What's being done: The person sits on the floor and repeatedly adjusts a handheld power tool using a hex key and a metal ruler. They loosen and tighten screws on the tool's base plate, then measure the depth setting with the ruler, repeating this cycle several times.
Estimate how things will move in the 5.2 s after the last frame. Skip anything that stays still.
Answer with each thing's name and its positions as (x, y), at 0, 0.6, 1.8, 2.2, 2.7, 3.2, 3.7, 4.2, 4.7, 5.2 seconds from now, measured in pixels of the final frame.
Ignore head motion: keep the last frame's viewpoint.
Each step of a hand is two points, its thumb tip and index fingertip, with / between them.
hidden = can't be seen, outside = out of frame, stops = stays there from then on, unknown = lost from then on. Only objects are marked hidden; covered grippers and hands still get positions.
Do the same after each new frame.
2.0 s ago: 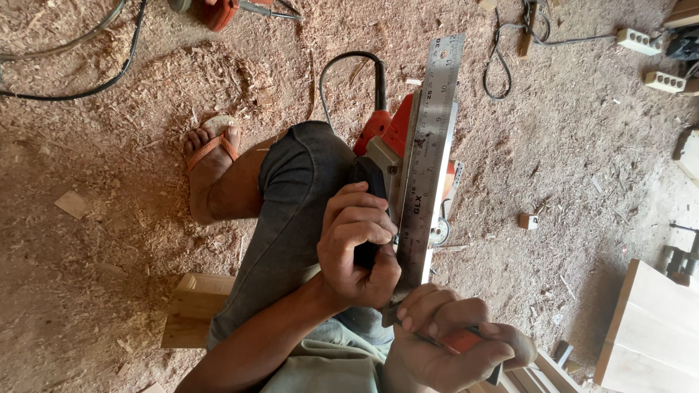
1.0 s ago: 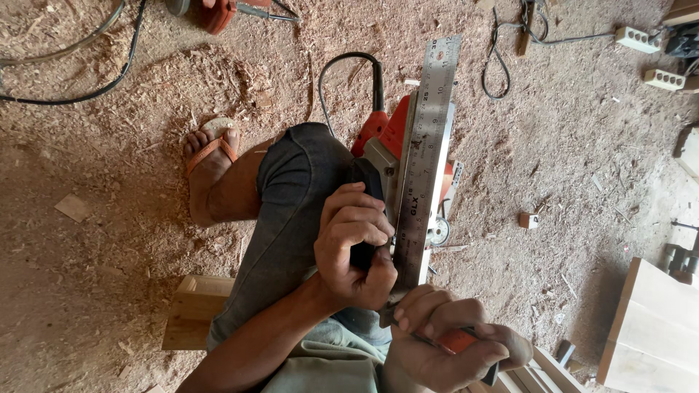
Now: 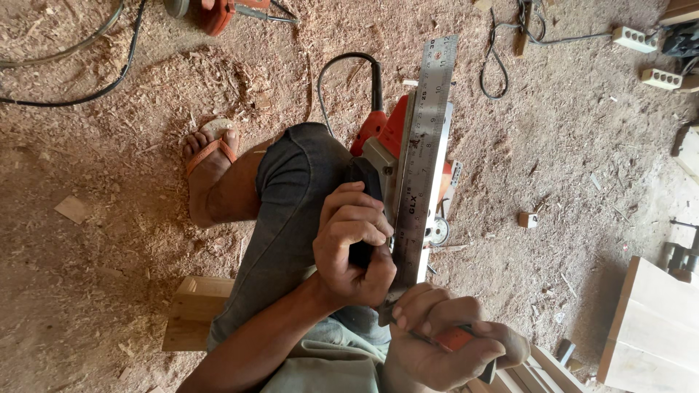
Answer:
right hand: (498, 350)/(479, 326) (501, 351)/(485, 328) (501, 344)/(488, 321) (500, 342)/(482, 325) (511, 343)/(486, 324) (514, 336)/(487, 320) (515, 338)/(489, 318) (507, 331)/(489, 312) (504, 334)/(490, 314) (510, 335)/(487, 317)

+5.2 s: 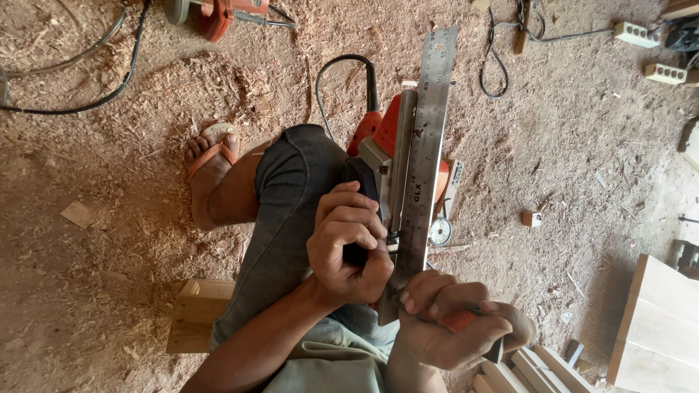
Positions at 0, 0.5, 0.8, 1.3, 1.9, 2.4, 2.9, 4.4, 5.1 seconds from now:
right hand: (507, 329)/(484, 311) (509, 331)/(487, 311) (511, 330)/(487, 311) (504, 331)/(488, 307) (494, 324)/(484, 309) (494, 325)/(483, 307) (493, 323)/(483, 308) (497, 320)/(483, 304) (489, 320)/(480, 305)

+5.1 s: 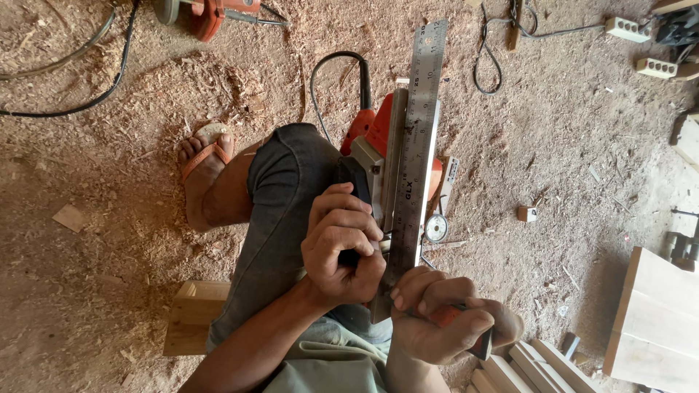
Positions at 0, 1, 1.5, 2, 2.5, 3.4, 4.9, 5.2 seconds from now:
red electric hand planer: (383, 191) (385, 191) (392, 193) (394, 192) (393, 192) (394, 191) (388, 203) (417, 212)
steel try square ruler with orange handle: (413, 184) (411, 183) (431, 189) (443, 183) (440, 181) (438, 179) (438, 326) (438, 326)
left hand: (369, 237)/(364, 246) (366, 234)/(367, 237) (377, 228)/(367, 235) (377, 227)/(366, 237) (375, 226)/(367, 237) (363, 230)/(367, 234) (361, 245)/(364, 223) (394, 247)/(407, 224)
right hand: (485, 320)/(476, 305) (483, 320)/(476, 304) (512, 323)/(495, 306) (524, 309)/(506, 295) (522, 308)/(502, 297) (513, 296)/(497, 289) (412, 279)/(412, 281) (420, 240)/(420, 241)

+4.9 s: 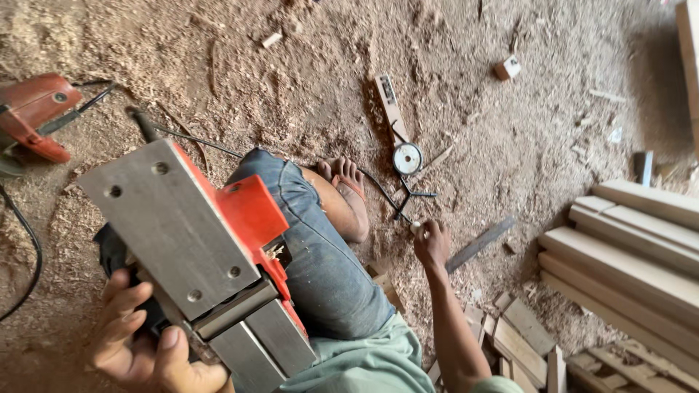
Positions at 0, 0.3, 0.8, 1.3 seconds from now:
red electric hand planer: (205, 267) (208, 281) (199, 269) (198, 237)
left hand: (181, 344)/(159, 327) (179, 353)/(165, 329) (96, 327)/(82, 286) (110, 303)/(94, 256)
right hand: (421, 225)/(424, 225) (391, 194)/(394, 194) (240, 183)/(220, 160) (235, 147)/(223, 142)

